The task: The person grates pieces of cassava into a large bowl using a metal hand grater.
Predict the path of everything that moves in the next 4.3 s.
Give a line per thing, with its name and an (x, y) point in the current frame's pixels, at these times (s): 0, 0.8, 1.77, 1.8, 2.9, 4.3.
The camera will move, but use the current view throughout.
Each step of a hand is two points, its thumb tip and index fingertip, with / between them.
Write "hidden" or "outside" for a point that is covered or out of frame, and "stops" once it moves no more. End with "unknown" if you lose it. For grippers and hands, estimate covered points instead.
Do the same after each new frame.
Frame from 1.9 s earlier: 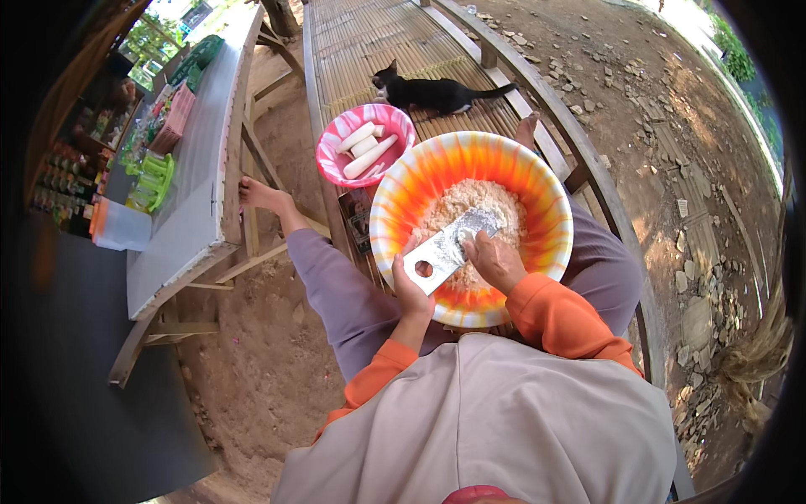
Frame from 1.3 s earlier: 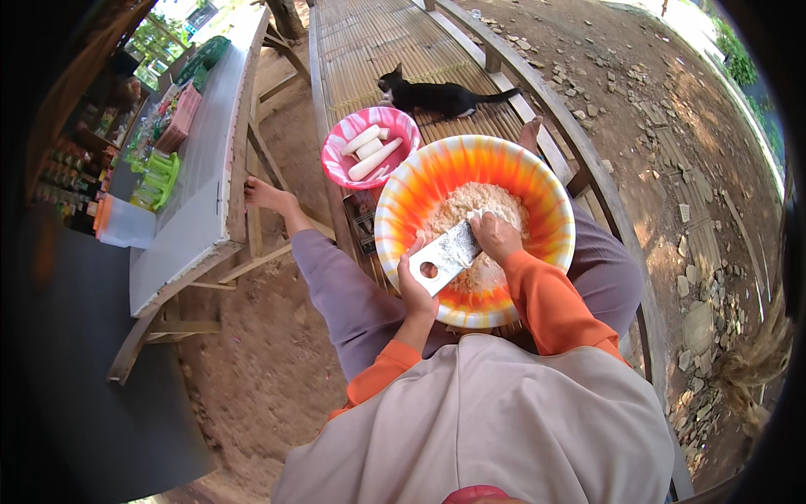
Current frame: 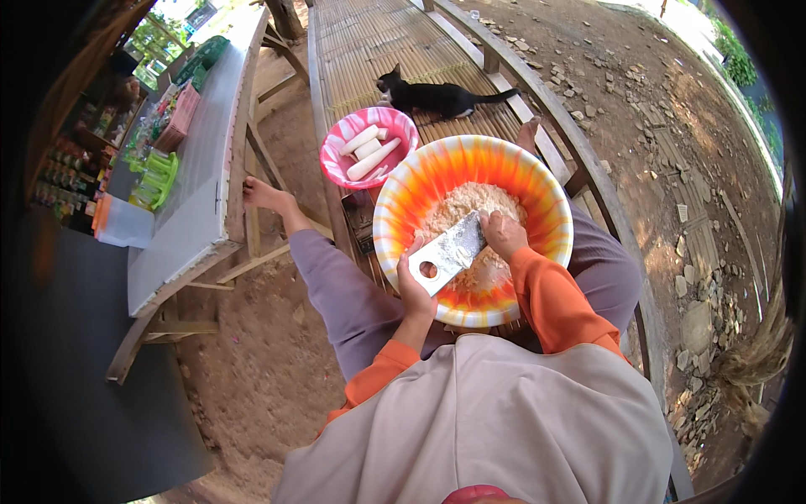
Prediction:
small peeled cassava piece: (484, 218) (487, 221) (460, 238) (477, 220) (461, 243) (475, 225)
right hand: (480, 218)/(490, 224) (484, 223)/(495, 228) (471, 230)/(484, 235) (475, 226)/(487, 231) (466, 242)/(477, 247) (476, 230)/(487, 236)

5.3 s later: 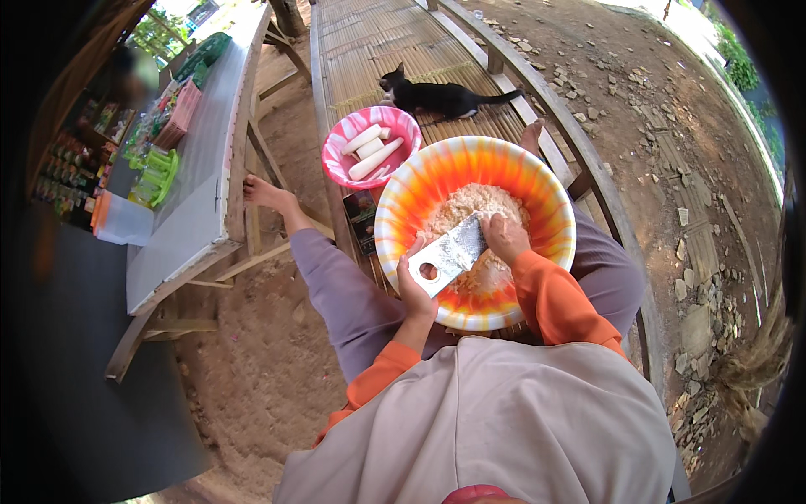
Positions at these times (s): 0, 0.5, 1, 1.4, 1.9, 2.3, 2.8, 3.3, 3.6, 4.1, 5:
small peeled cassava piece: (484, 218) (472, 229) (472, 233) (481, 231) (482, 229) (478, 225) (477, 226) (473, 239) (472, 236) (466, 249) (469, 236)
right hand: (482, 220)/(493, 226) (475, 235)/(487, 239) (473, 238)/(486, 246) (480, 236)/(493, 239) (485, 237)/(496, 238) (480, 227)/(491, 231) (481, 231)/(492, 235) (476, 244)/(488, 249) (475, 240)/(487, 244) (471, 250)/(484, 256) (474, 241)/(486, 248)

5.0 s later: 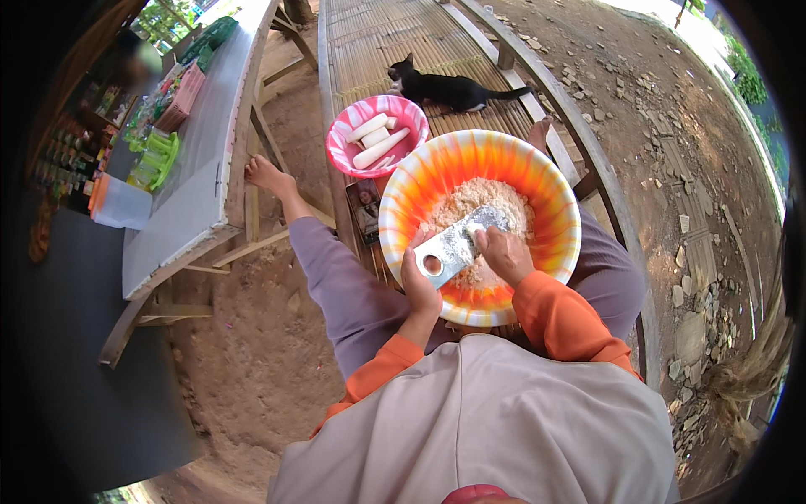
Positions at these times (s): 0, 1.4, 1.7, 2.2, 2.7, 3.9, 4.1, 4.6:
small peeled cassava piece: (475, 231) (483, 216) (499, 218) (487, 217) (472, 233) (469, 236) (503, 214) (471, 230)
right hand: (480, 236)/(491, 244) (485, 218)/(494, 229) (499, 216)/(506, 231) (487, 218)/(496, 232) (476, 237)/(489, 253) (475, 243)/(489, 252) (501, 214)/(510, 227) (476, 235)/(489, 246)

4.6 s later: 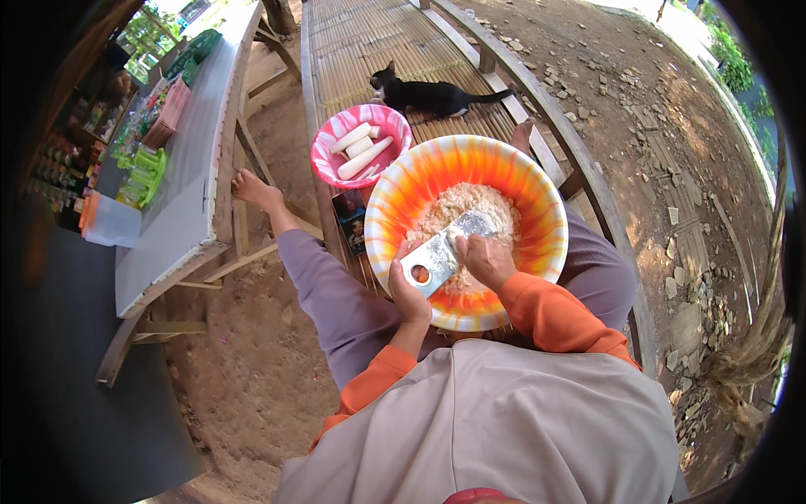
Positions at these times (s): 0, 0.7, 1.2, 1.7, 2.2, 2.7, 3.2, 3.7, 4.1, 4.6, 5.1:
small peeled cassava piece: (456, 236) (472, 225) (479, 223) (469, 231) (484, 223) (473, 217) (475, 225) (458, 252) (452, 248) (471, 221) (478, 216)
right hand: (461, 241)/(475, 250) (473, 226)/(484, 239) (478, 231)/(486, 231) (470, 240)/(488, 240) (481, 228)/(497, 233) (475, 222)/(488, 220) (476, 232)/(485, 228) (463, 259)/(475, 256) (458, 256)/(470, 253) (471, 228)/(482, 227) (473, 223)/(483, 225)

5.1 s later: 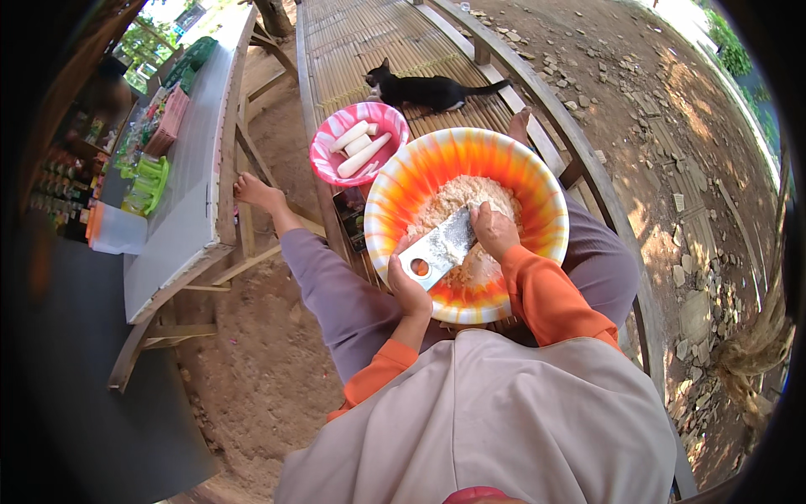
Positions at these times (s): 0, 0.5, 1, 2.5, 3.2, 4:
small peeled cassava piece: (476, 208) (460, 224) (453, 241) (471, 210) stops
right hand: (471, 216)/(481, 217) (461, 231)/(472, 231) (461, 244)/(472, 243) (469, 220)/(480, 221) stops

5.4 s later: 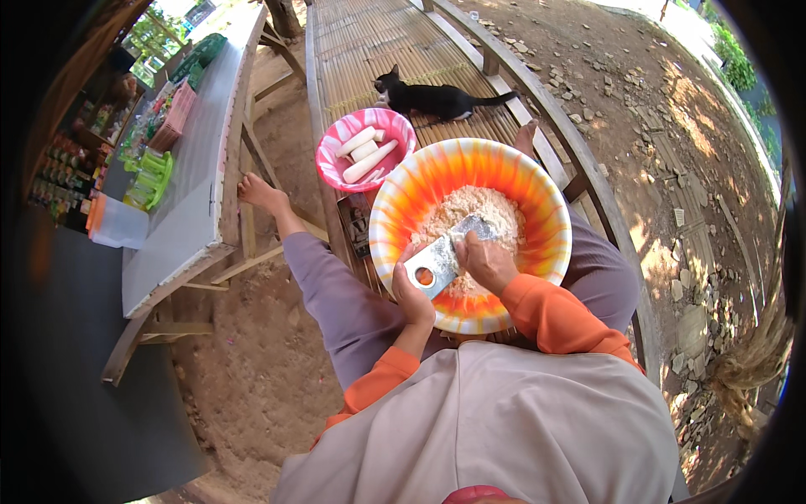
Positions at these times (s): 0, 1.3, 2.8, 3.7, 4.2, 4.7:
small peeled cassava piece: (457, 238) (466, 247) (478, 223) (464, 241) (466, 239) (479, 225)
right hand: (459, 246)/(473, 249) (472, 253)/(484, 255) (477, 227)/(487, 230) (469, 248)/(482, 250) (471, 244)/(484, 249) (479, 230)/(490, 236)

